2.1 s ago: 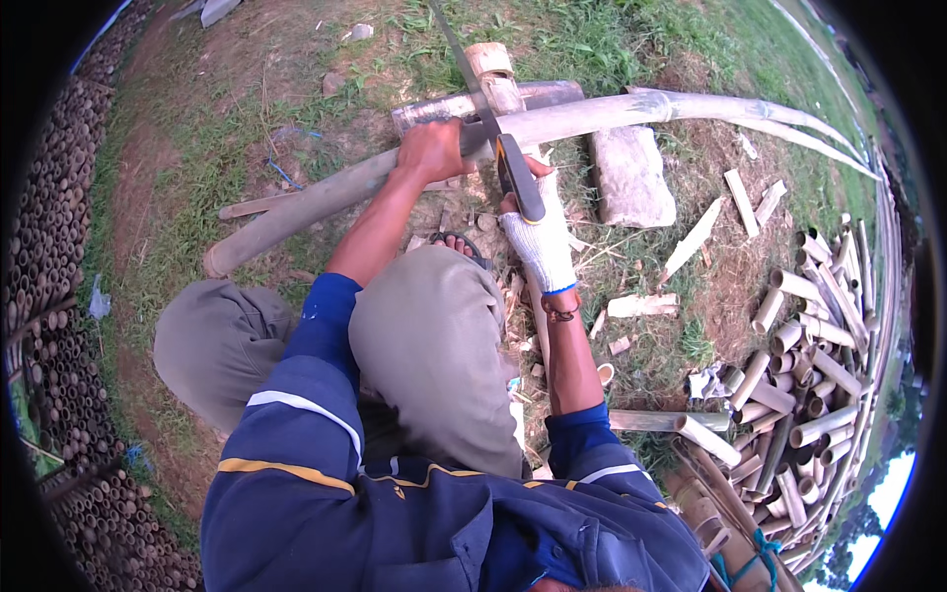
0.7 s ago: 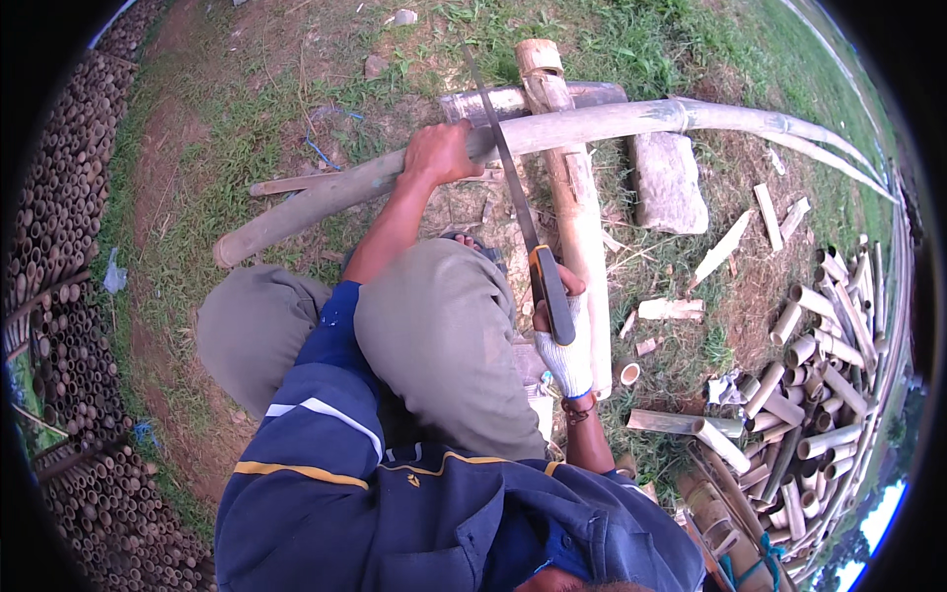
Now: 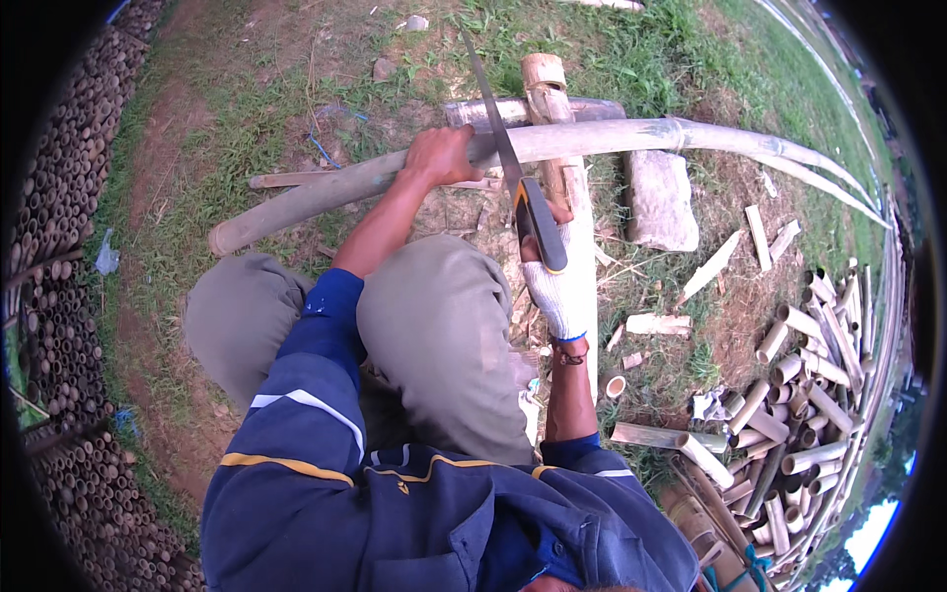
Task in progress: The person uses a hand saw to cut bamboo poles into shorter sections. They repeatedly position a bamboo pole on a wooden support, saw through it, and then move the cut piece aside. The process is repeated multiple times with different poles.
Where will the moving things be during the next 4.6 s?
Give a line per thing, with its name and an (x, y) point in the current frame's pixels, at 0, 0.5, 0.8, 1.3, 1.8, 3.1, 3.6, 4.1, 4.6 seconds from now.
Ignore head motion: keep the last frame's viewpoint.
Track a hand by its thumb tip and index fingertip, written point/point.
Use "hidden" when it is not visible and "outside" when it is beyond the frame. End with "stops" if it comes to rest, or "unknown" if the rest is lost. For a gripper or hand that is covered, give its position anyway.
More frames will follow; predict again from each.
hand saw with black and yellow handle: (509, 160) (518, 238) (508, 203) (500, 132) (504, 154) (511, 146) (511, 193) (526, 276) (522, 236)
long bamboo pole: (685, 135) (672, 130) (677, 129) (683, 133) (682, 134) (691, 136) (680, 132) (675, 129) (666, 127)
right hand: (525, 250)/(540, 210) (533, 323)/(550, 282) (522, 297)/(541, 251) (511, 212)/(526, 170) (521, 230)/(534, 195) (506, 199)/(521, 166) (528, 286)/(545, 245) (532, 392)/(552, 355) (531, 342)/(550, 315)

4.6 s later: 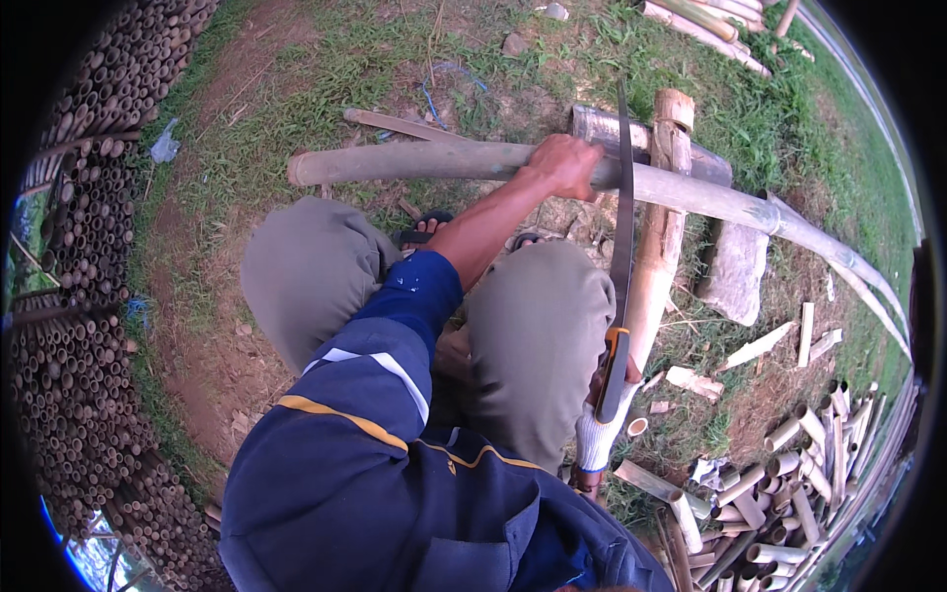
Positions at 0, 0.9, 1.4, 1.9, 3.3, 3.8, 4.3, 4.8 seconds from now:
hand saw with black and yellow handle: (621, 266) (625, 234) (609, 308) (610, 277) (611, 307) (610, 296) (630, 223) (625, 199)
right hand: (595, 369)/(618, 350) (605, 321)/(633, 290) (576, 416)/(608, 388) (581, 377)/(609, 353) (577, 415)/(608, 388) (577, 403)/(609, 373) (606, 302)/(640, 275) (595, 266)/(624, 237)

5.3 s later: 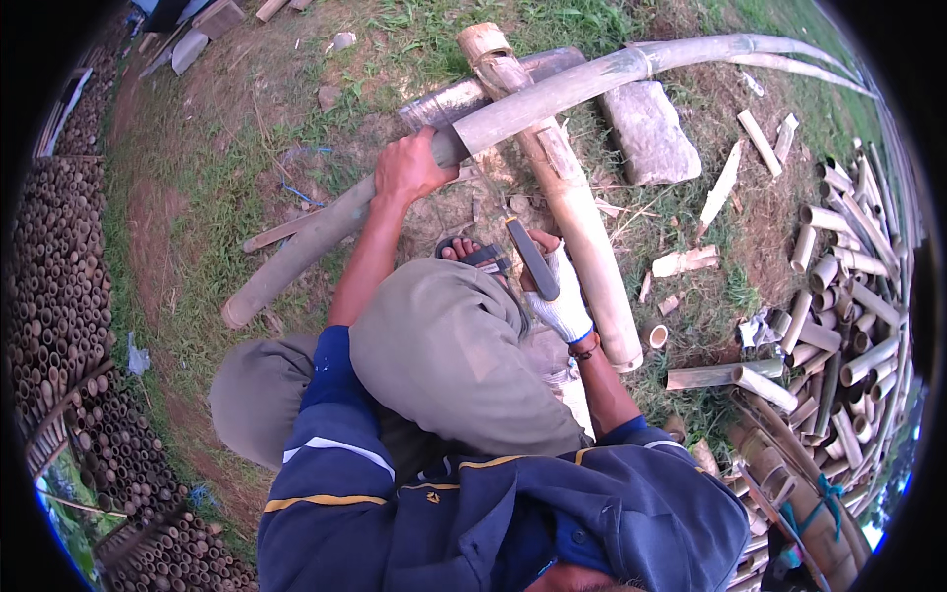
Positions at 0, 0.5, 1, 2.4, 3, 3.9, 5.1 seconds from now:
hand saw with black and yellow handle: (505, 212) (525, 260) (507, 229) (528, 267) (530, 278) (474, 166) (484, 196)
short grey-green bamboo section: (330, 223) (337, 239) stops
right hand: (520, 274)/(530, 233) (568, 373)/(574, 326) (546, 318)/(551, 271) (571, 386)/(580, 338) (569, 381)/(573, 336) (490, 232)/(497, 185) (500, 256)/(506, 215)

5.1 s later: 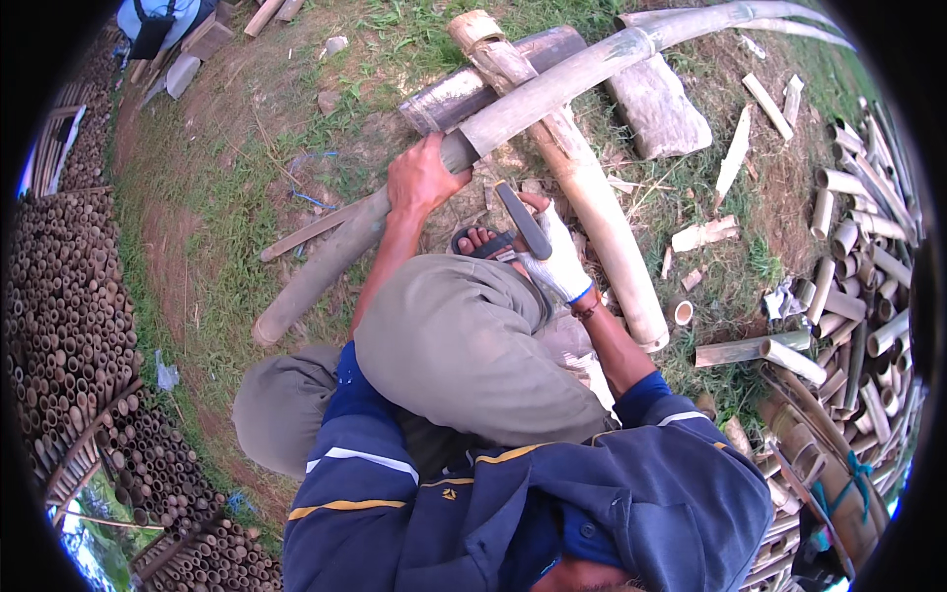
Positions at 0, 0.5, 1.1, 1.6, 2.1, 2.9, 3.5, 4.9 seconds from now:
hand saw with black and yellow handle: (496, 184) (536, 246) (542, 253) (530, 243) (487, 180) (540, 269) (536, 250) (476, 162)
long bamboo pole: (653, 38) (633, 36) (631, 34) (641, 34) (640, 33) (618, 52) (621, 44) (622, 44)
right hand: (517, 243)/(519, 201) (573, 333)/(576, 289) (577, 343)/(580, 303) (569, 328)/(571, 286) (519, 243)/(519, 201) (573, 367)/(577, 313) (567, 347)/(572, 295) (511, 264)/(516, 212)

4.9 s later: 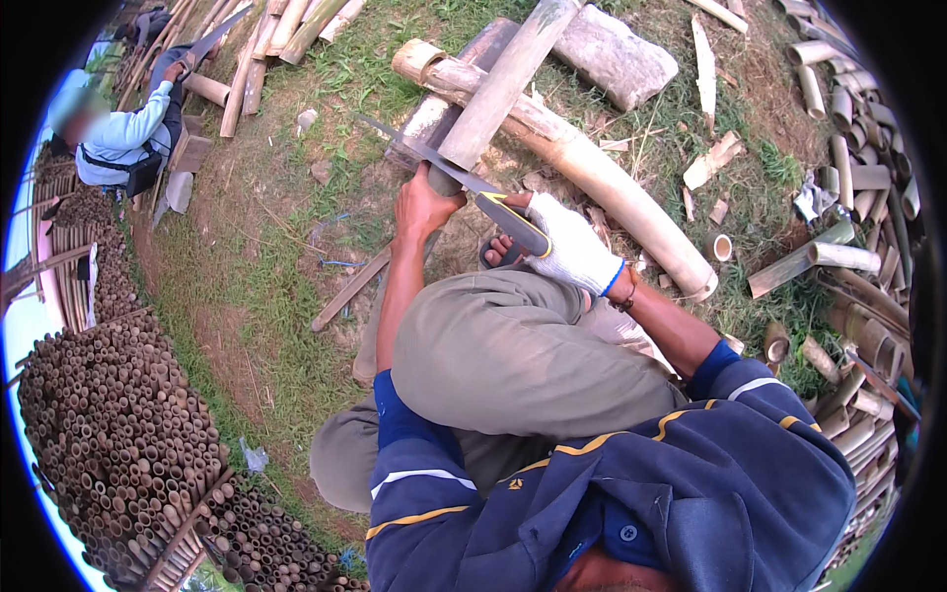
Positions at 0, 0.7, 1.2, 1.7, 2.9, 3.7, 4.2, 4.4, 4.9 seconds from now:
hand saw with black and yellow handle: (465, 179) (490, 193) (463, 181) (445, 175) (502, 203) (575, 263) (445, 168) (504, 211) (482, 188)
right hand: (532, 262)/(519, 211) (545, 269)/(528, 214) (503, 250)/(498, 199) (495, 228)/(477, 184) (569, 282)/(554, 233) (648, 379)/(639, 317) (500, 223)/(482, 181) (575, 294)/(556, 244) (536, 251)/(521, 203)

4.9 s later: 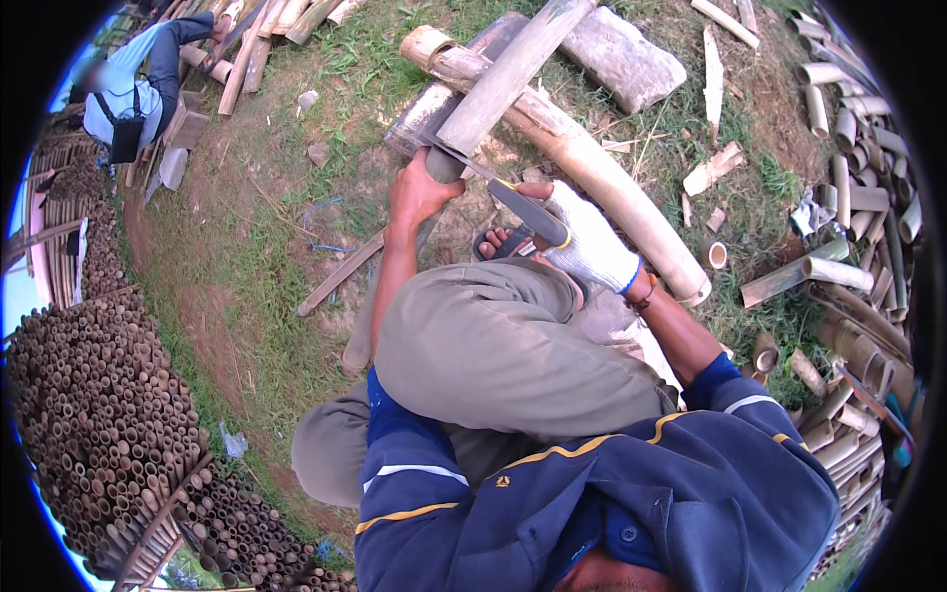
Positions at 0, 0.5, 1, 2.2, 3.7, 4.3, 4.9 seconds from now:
hand saw with black and yellow handle: (485, 175) (540, 221) (515, 207) (499, 175) (503, 184) (560, 143) (714, 127)
short grey-green bamboo section: (385, 268) (380, 269) (304, 274) (298, 371) (291, 176) stops
long bamboo pole: (564, 12) (571, 10) outside stops
left hand: (464, 185)/(432, 150) (448, 183)/(417, 150) (304, 196)/(281, 177) (324, 399)/(287, 406) (324, 249)/(310, 248) (286, 187)/(268, 169) (487, 152)/(453, 98)
right hand: (537, 242)/(524, 192) (611, 323)/(595, 264) (599, 288)/(581, 246) (578, 253)/(561, 230) (609, 276)/(602, 254) (654, 259)/(664, 236) (692, 214)/(712, 188)

